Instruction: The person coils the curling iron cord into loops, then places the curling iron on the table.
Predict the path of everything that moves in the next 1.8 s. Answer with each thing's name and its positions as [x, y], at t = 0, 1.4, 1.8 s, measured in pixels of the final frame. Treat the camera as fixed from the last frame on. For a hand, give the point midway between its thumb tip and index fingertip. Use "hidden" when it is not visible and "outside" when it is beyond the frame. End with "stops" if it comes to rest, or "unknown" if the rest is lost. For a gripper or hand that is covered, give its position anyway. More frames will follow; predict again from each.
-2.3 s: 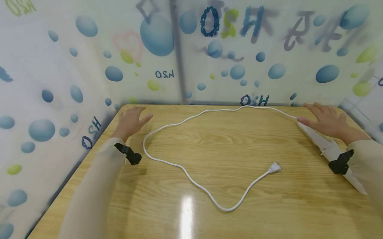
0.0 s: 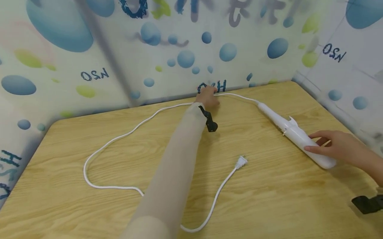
white curling iron with power cord: [294, 133] [289, 125] [275, 111]
left hand: [216, 96] [209, 95] [194, 87]
right hand: [305, 143] [296, 136] [286, 120]

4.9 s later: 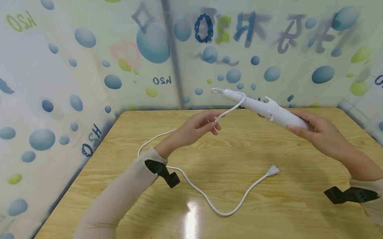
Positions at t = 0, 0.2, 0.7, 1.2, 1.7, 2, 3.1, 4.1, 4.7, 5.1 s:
white curling iron with power cord: [269, 111] [267, 115] [263, 137] [253, 156] [249, 155] [253, 142] [259, 129] [250, 152] [248, 148] [257, 131]
left hand: [218, 120] [214, 127] [206, 132] [208, 134] [223, 137] [226, 136] [218, 139] [202, 132] [215, 135] [222, 136]
right hand: [285, 120] [286, 125] [282, 139] [271, 155] [264, 153] [269, 145] [277, 137] [266, 155] [262, 150] [272, 138]

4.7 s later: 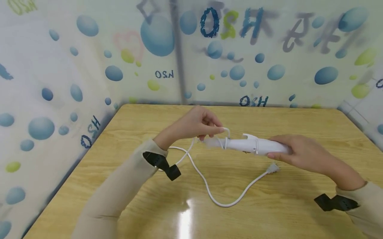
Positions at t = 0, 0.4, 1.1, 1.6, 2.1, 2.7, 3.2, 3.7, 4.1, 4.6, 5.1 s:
white curling iron with power cord: [251, 145] [261, 129] [269, 121] [260, 139] [253, 154] [251, 165] [247, 154] [259, 128] [262, 123] [258, 136] [264, 144]
left hand: [219, 131] [226, 132] [221, 133] [211, 134] [213, 139] [210, 131] [218, 139] [225, 137] [223, 134] [228, 141] [218, 141]
right hand: [265, 148] [275, 136] [286, 131] [276, 144] [268, 156] [266, 165] [260, 155] [274, 137] [279, 134] [274, 143] [279, 147]

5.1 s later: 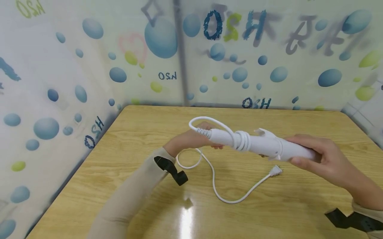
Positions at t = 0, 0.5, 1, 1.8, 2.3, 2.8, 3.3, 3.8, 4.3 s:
white curling iron with power cord: [267, 146] [266, 157] [257, 176] [258, 130] [263, 127] [256, 147] [250, 169] [255, 175] [252, 168]
left hand: [220, 143] [214, 139] [211, 130] [222, 145] [226, 145] [213, 138] [219, 143] [214, 139] [218, 144]
right hand: [282, 149] [285, 158] [273, 175] [273, 139] [282, 137] [276, 151] [272, 169] [272, 175] [267, 167]

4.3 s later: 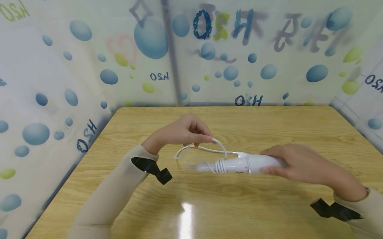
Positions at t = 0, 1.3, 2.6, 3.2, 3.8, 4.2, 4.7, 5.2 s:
white curling iron with power cord: [243, 164] [258, 115] [248, 143] [243, 165] [238, 164] [237, 156] [244, 131] [247, 127]
left hand: [209, 142] [223, 142] [204, 141] [202, 133] [209, 120] [218, 127] [214, 136] [208, 143]
right hand: [257, 163] [276, 124] [266, 145] [262, 163] [252, 161] [250, 155] [255, 138] [261, 133]

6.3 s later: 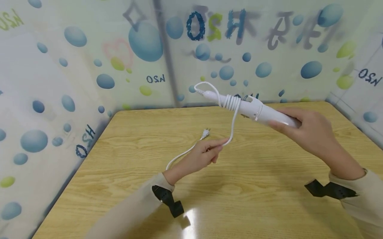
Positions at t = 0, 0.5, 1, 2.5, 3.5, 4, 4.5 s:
white curling iron with power cord: [253, 110] [249, 133] [249, 145] [244, 155] [251, 109] [242, 113] [238, 141]
left hand: [224, 143] [214, 144] [214, 140] [207, 124] [220, 144] [219, 142] [207, 136]
right hand: [269, 118] [270, 135] [268, 145] [257, 155] [264, 114] [258, 117] [255, 140]

